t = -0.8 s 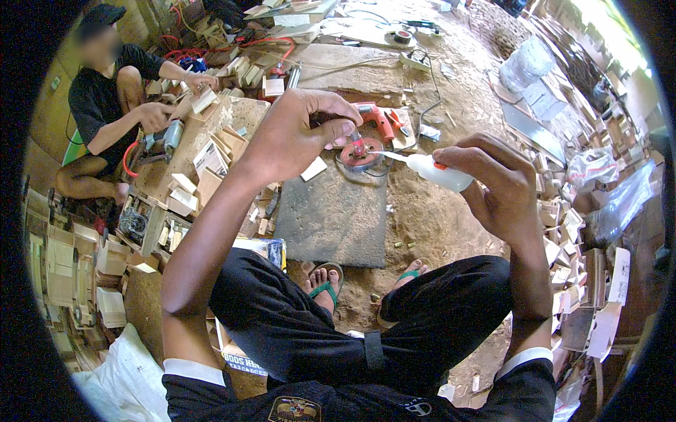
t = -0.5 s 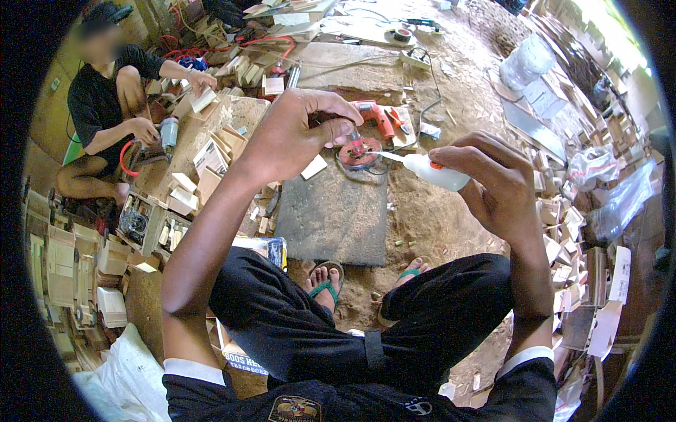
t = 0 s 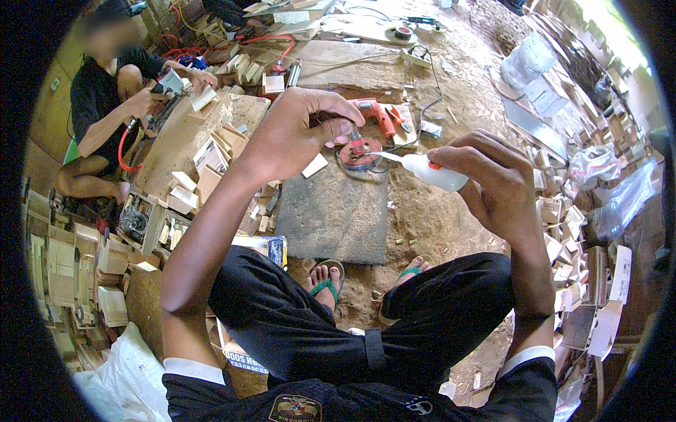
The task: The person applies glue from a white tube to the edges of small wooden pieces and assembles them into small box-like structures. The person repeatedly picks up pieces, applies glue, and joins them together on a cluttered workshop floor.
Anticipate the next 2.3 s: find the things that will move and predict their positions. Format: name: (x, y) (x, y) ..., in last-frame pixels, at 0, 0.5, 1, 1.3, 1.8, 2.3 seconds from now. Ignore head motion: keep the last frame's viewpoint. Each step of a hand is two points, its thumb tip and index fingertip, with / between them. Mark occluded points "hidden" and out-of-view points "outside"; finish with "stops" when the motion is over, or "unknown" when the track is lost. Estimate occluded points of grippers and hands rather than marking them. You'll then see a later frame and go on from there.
white glue bottle: (433, 171) (434, 171) (431, 172) (444, 163) (399, 194) (365, 219)
red sanding disc attachment: (359, 153) (358, 154) (356, 156) (360, 151) (293, 146) (313, 158)
left hand: (348, 128)/(357, 124) (348, 130)/(358, 128) (343, 132)/(359, 129) (349, 134)/(364, 124) (284, 126)/(282, 126) (304, 139)/(300, 142)
right hand: (453, 176)/(438, 158) (455, 175)/(439, 158) (454, 175)/(439, 160) (463, 169)/(461, 150) (423, 199)/(423, 201) (425, 209)/(427, 206)

